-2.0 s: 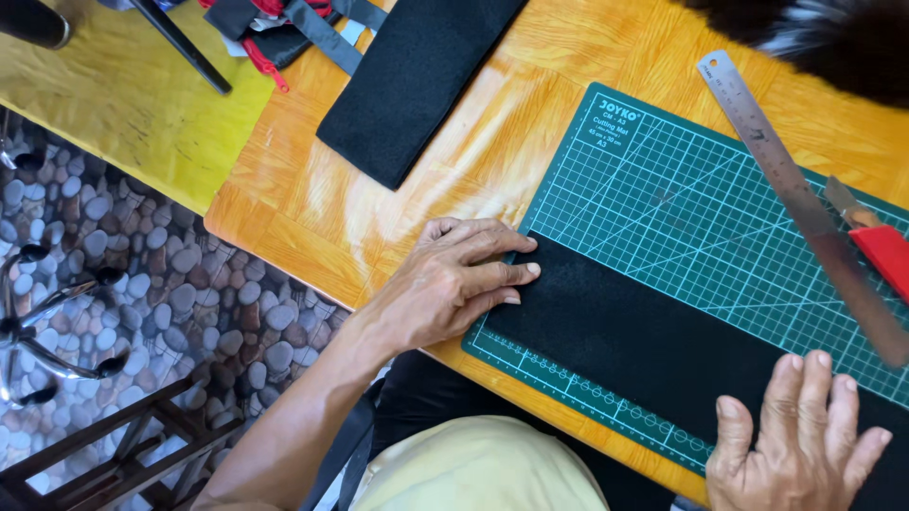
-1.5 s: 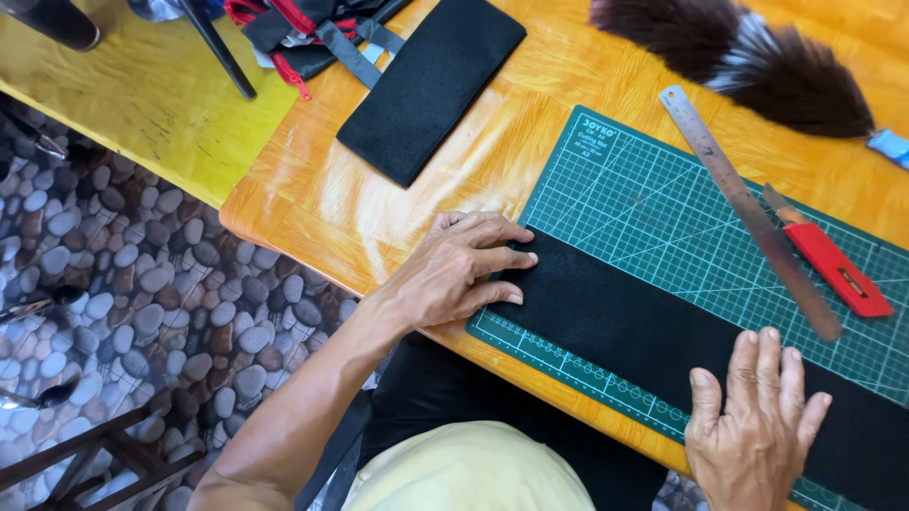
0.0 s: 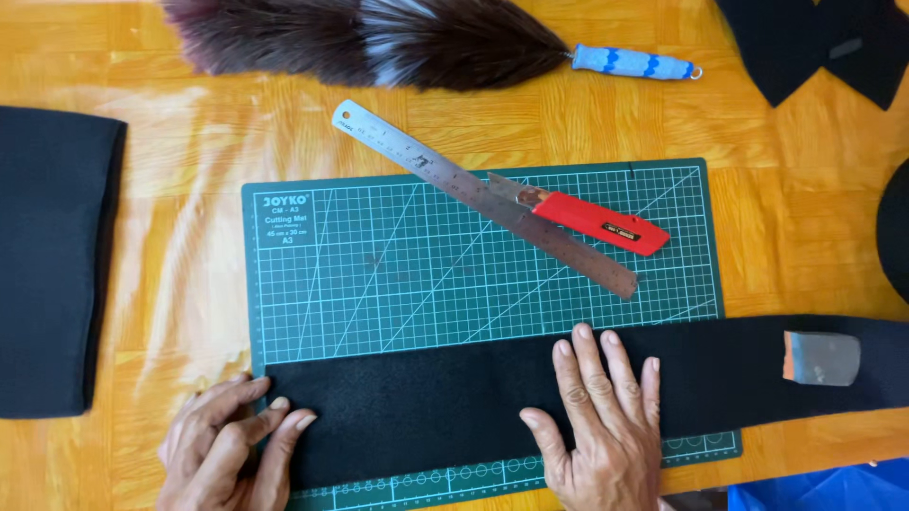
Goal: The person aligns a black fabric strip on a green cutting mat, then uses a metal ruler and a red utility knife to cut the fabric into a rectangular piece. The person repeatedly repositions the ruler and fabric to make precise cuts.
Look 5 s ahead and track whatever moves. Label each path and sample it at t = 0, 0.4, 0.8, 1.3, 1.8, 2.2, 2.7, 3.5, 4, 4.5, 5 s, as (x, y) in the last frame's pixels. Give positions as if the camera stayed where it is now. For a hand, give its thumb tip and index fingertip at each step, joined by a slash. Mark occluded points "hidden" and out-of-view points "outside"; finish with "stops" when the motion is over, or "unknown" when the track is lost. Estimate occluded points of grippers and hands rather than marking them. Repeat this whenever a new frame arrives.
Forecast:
long black fabric strip: (533, 397) (530, 390) (517, 378) (413, 411) (396, 443) (487, 397) (510, 409) (532, 425) (551, 418) (544, 406) (509, 407)
left hand: (305, 408)/(279, 412) (297, 412)/(276, 409) (280, 422)/(258, 419) (259, 430)/(244, 424) (236, 450)/(243, 432) (236, 469)/(252, 438) (285, 428)/(256, 439) (311, 413)/(304, 386) (310, 421)/(309, 384) (313, 414)/(313, 380) (269, 441)/(260, 417)
right hand: (524, 411)/(560, 344) (519, 405)/(554, 339) (550, 402)/(580, 336) unknown

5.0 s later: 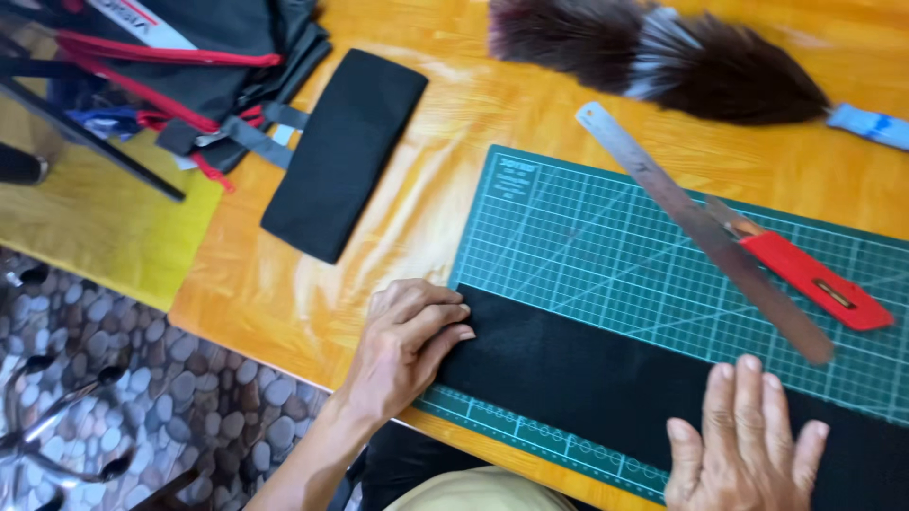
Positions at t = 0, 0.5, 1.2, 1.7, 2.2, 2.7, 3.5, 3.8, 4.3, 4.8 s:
long black fabric strip: (675, 402) (654, 404) (647, 413) (634, 412) (637, 407) (655, 408) (661, 393) (665, 393) (667, 397) (642, 390)
left hand: (473, 330)/(470, 311) (459, 356)/(457, 320) (446, 365)/(449, 327) (415, 335)/(448, 322) (442, 352)/(444, 325) (459, 346)/(450, 322) (473, 323)/(460, 314) (474, 322)/(460, 313) (473, 323)/(459, 314) (442, 328)/(448, 316)
right hand: (680, 418)/(726, 365) (682, 422)/(723, 376) (686, 438)/(716, 389) (683, 438)/(714, 387) (680, 438)/(711, 387) (678, 437)/(710, 383) (694, 429)/(729, 380) (699, 431)/(731, 382) (712, 437)/(743, 385) (741, 443)/(771, 384)

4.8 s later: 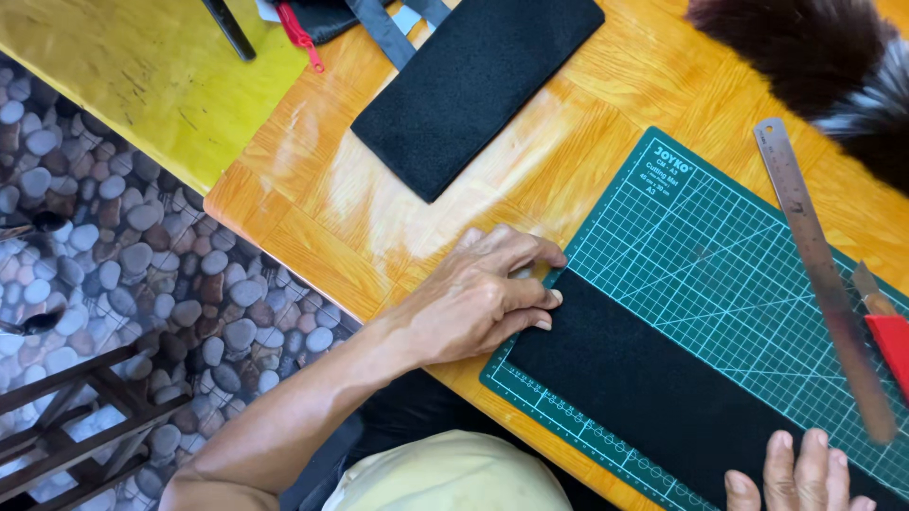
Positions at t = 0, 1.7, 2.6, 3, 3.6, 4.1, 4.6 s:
long black fabric strip: (703, 423) (737, 344) (732, 465) (746, 457) (767, 457) (771, 459) (774, 464)
left hand: (556, 323)/(554, 307) (572, 301)/(572, 285) (485, 321)/(491, 301) (534, 325)/(540, 307) (578, 329)/(579, 318) stops

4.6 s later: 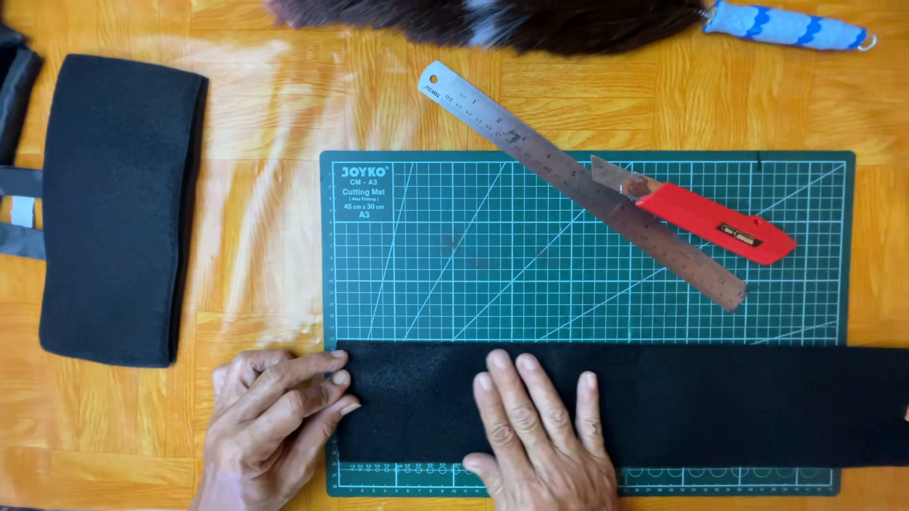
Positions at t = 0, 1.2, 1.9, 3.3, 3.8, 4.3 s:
long black fabric strip: (618, 405) (624, 401) (592, 402) (553, 424) (552, 439) (635, 428)
left hand: (355, 402)/(350, 389) (345, 394)/(332, 367) (339, 412)/(332, 394) (327, 445)/(314, 401) (327, 448)/(314, 409) (363, 431)/(347, 407)
right hand: (461, 452)/(477, 379) (613, 417)/(639, 348) (626, 413)/(653, 339) (628, 411)/(649, 340) (607, 433)/(630, 355) (646, 434)/(650, 377)

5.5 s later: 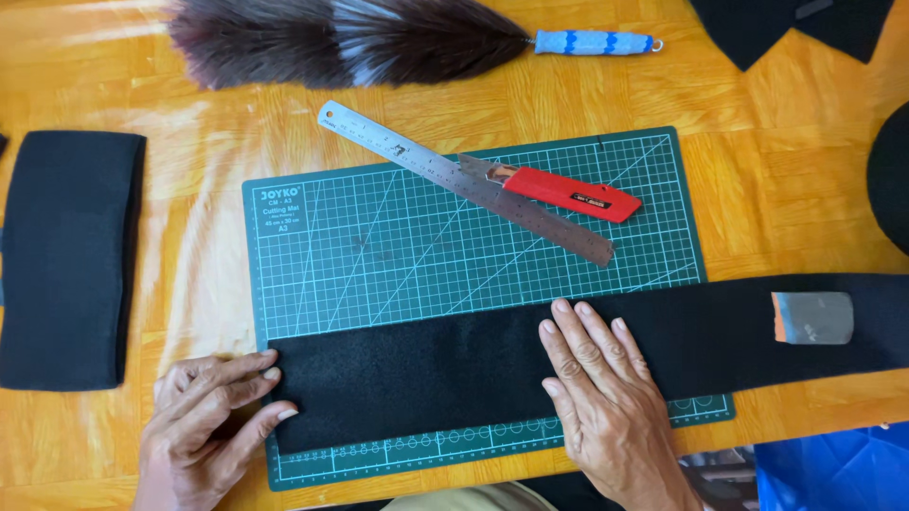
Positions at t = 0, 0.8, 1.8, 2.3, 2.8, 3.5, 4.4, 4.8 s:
long black fabric strip: (537, 363) (524, 352) (502, 363) (416, 389) (484, 370) (480, 367) (460, 405) (441, 398)
left hand: (292, 410)/(276, 385) (289, 406)/(274, 383) (270, 417)/(258, 387) (250, 425)/(250, 391) (236, 418)/(242, 398) (199, 415)/(243, 381) (263, 414)/(256, 394) (251, 415)/(250, 396)
right hand: (545, 381)/(539, 324) (550, 379)/(543, 324) (574, 383)/(576, 323) unknown

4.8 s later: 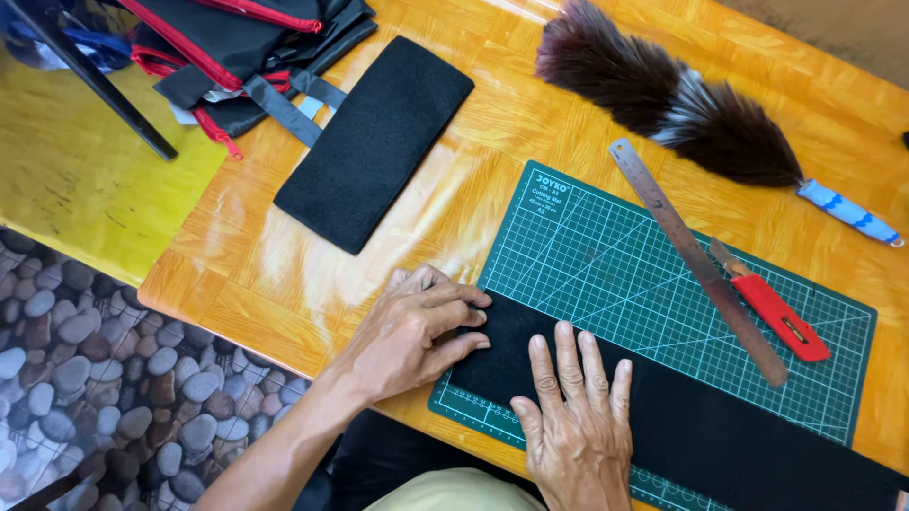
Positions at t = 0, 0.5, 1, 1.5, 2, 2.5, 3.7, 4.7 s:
long black fabric strip: (665, 422) (657, 414) (659, 408) (662, 410) (686, 416) (694, 420) (646, 409) (703, 431)
left hand: (487, 344)/(480, 327) (579, 432)/(562, 358) (562, 406)/(543, 339) (516, 370)/(518, 324) (533, 374)/(525, 325) (538, 374)/(525, 325) (502, 353)/(501, 342) (543, 368)/(552, 342)
right hand: (514, 399)/(535, 338) (528, 399)/(546, 339) (531, 401)/(542, 339) (521, 396)/(539, 337) (525, 406)/(575, 343) (630, 427)/(674, 373) (679, 453)/(711, 397) (689, 443)/(732, 396)

